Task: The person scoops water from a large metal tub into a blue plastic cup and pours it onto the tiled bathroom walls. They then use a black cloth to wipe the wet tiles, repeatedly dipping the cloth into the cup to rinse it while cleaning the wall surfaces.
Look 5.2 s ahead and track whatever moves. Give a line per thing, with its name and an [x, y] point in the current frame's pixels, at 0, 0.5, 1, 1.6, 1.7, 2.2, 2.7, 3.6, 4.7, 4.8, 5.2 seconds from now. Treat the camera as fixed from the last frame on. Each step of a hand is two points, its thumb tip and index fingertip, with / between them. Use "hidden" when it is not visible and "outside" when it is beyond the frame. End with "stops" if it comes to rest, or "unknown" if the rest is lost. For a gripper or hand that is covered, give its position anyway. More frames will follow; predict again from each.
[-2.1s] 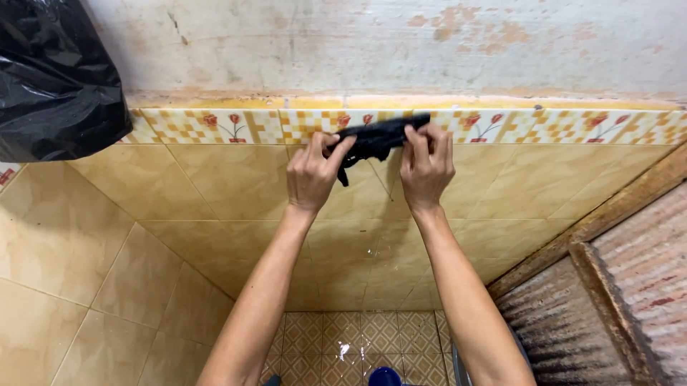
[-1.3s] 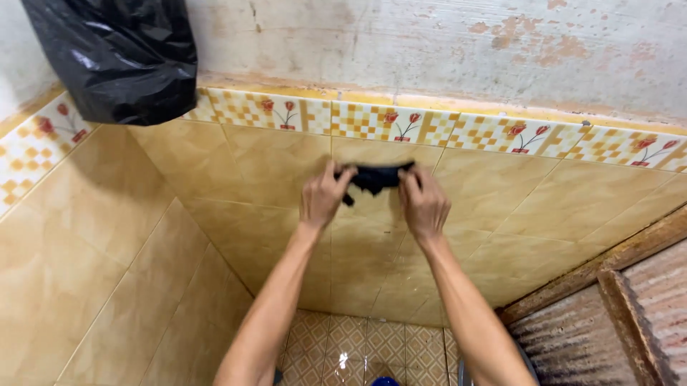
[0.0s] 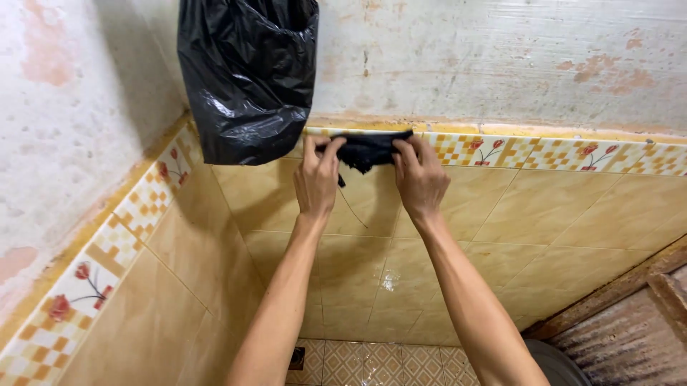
black cloth: [365, 149] [328, 229] [290, 175] [271, 223] [276, 235] [274, 228] [299, 242] [353, 234] [413, 278] [412, 284] [462, 236]
left hand: [332, 155]/[340, 140] [299, 236]/[308, 231] [262, 179]/[264, 171] [252, 236]/[252, 221] [258, 248]/[256, 234] [250, 229]/[252, 222] [278, 240]/[281, 232] [325, 228]/[333, 224] [394, 275]/[395, 275] [394, 280]/[397, 280] [437, 230]/[444, 229]
right hand: [398, 149]/[396, 144] [347, 228]/[347, 229] [317, 174]/[311, 169] [294, 222]/[288, 221] [298, 235]/[292, 234] [297, 226]/[291, 224] [321, 246]/[317, 243] [378, 234]/[372, 231] [433, 280]/[429, 279] [433, 285]/[428, 283] [488, 240]/[484, 236]

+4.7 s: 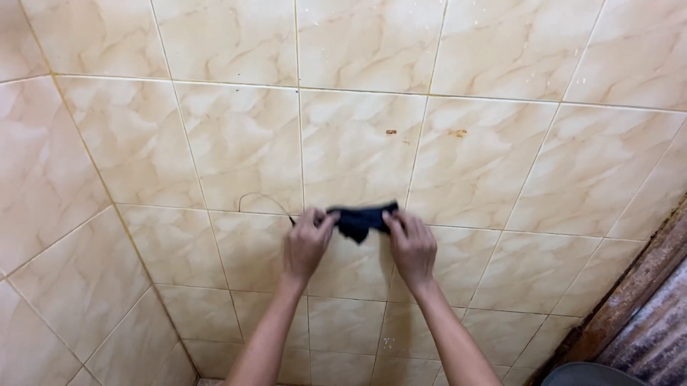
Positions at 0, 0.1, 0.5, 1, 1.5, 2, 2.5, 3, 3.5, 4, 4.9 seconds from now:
black cloth: [360, 220] [360, 234] [421, 108] [470, 202] [636, 114] [573, 244] [417, 161] [373, 277] [277, 253] [221, 187] [146, 182]
left hand: [332, 220]/[334, 220] [333, 230]/[337, 229] [382, 108]/[391, 97] [436, 206]/[441, 201] [600, 115]/[613, 108] [545, 246]/[552, 244] [380, 164]/[387, 158] [345, 269]/[349, 275] [255, 248]/[257, 246] [192, 188]/[199, 181] [133, 187]/[125, 164]
right hand: [389, 219]/[383, 217] [393, 234]/[385, 231] [461, 106]/[455, 103] [509, 197]/[500, 191] [684, 114]/[675, 105] [581, 251]/[601, 242] [431, 167]/[451, 145] [398, 276]/[396, 269] [302, 261]/[291, 252] [251, 182]/[242, 179] [175, 194]/[162, 184]

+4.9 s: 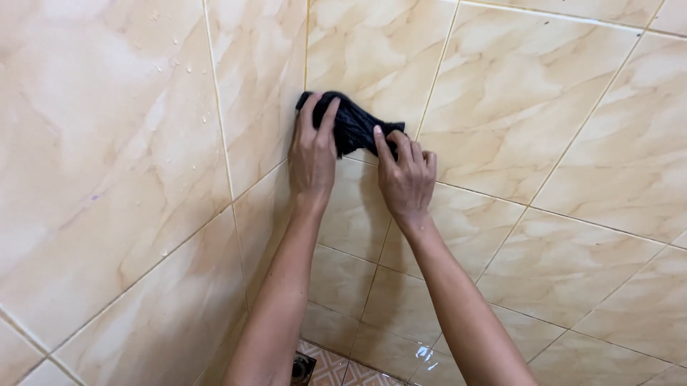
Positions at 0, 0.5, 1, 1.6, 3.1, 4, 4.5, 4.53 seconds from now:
black cloth: [353, 124] [352, 258] [421, 230] [527, 197] outside outside outside outside
left hand: [329, 128]/[336, 100] [331, 240]/[330, 245] [387, 224]/[394, 212] [484, 190]/[498, 183] outside outside outside outside
right hand: [386, 145]/[375, 130] [380, 270]/[368, 262] [462, 242]/[447, 233] [579, 210]/[568, 201] outside outside outside outside

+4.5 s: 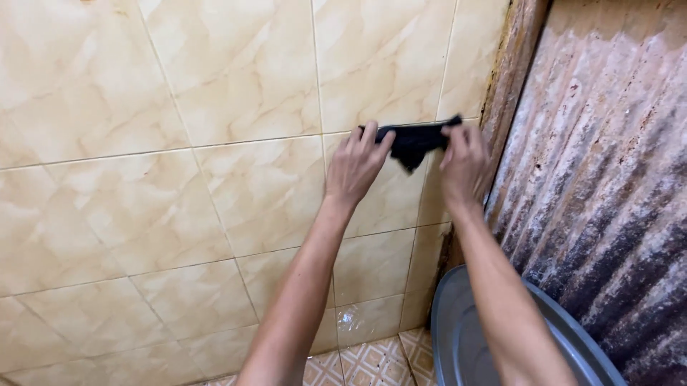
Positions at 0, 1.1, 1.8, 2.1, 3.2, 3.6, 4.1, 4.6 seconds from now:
black cloth: [413, 142] [428, 165] [395, 189] [415, 244] [392, 293] [298, 237] [283, 300] [195, 249]
left hand: [377, 136]/[384, 141] [398, 170]/[406, 168] [354, 196]/[372, 190] [388, 251]/[398, 246] [369, 305]/[376, 300] [250, 245]/[272, 238] [247, 312]/[257, 307] [156, 264]/[167, 252]
right hand: [455, 149]/[445, 137] [440, 174]/[459, 146] [416, 201]/[424, 179] [427, 250]/[439, 232] [409, 298]/[414, 288] [326, 241]/[329, 227] [309, 305]/[307, 295] [234, 247]/[227, 240]

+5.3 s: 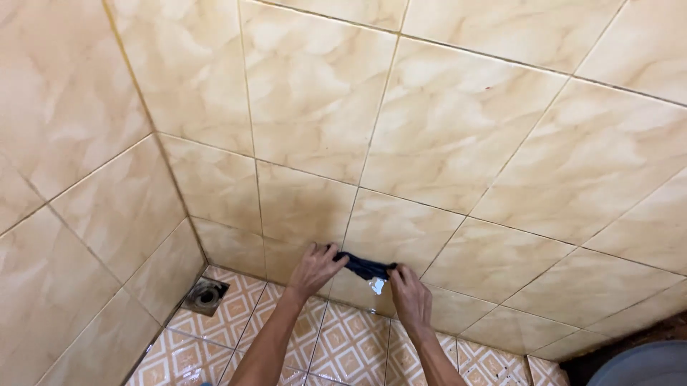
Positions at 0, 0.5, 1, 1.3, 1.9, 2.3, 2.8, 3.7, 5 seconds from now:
black cloth: [366, 268] [332, 170] [304, 240] [283, 153] [291, 218] [285, 174] [270, 173] [220, 139] [424, 330]
left hand: [336, 259]/[342, 258] [296, 159]/[308, 153] [275, 228]/[283, 230] [240, 148]/[252, 139] [263, 208]/[269, 201] [255, 164]/[260, 156] [236, 169]/[243, 162] [188, 126]/[187, 114] [399, 327]/[403, 312]
right hand: [399, 281]/[391, 273] [368, 186]/[364, 179] [333, 254]/[325, 248] [320, 160]/[313, 156] [320, 225]/[317, 223] [317, 189]/[314, 185] [304, 178]/[300, 174] [257, 148]/[249, 143] [455, 330]/[454, 321]

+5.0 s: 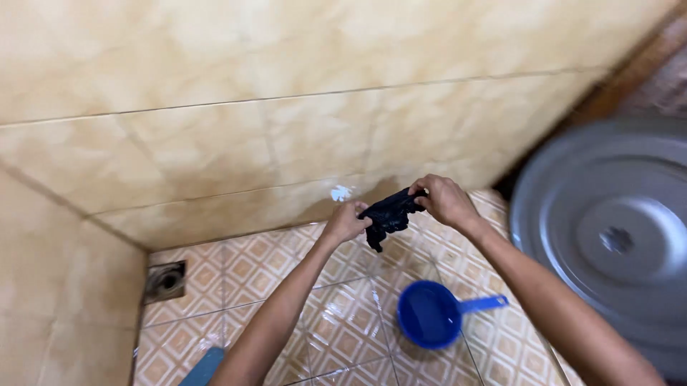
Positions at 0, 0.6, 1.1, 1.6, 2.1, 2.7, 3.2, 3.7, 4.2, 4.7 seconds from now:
black cloth: [390, 213] [418, 303] [411, 305] [432, 224] [445, 195] [529, 125] [496, 139] [555, 81] [494, 153] [447, 183]
left hand: [368, 221]/[367, 208] [406, 305]/[406, 285] [397, 296]/[396, 293] [430, 242]/[415, 223] [421, 195]/[420, 183] [497, 137]/[505, 134] [468, 155]/[475, 153] [528, 91]/[533, 91] [463, 176]/[471, 171] [418, 200]/[425, 193]
right hand: [414, 201]/[411, 194] [434, 296]/[431, 290] [422, 291]/[423, 295] [447, 217]/[447, 207] [470, 196]/[470, 187] [560, 134]/[554, 127] [498, 145]/[502, 144] [552, 95]/[558, 85] [497, 173]/[506, 153] [461, 198]/[459, 183]

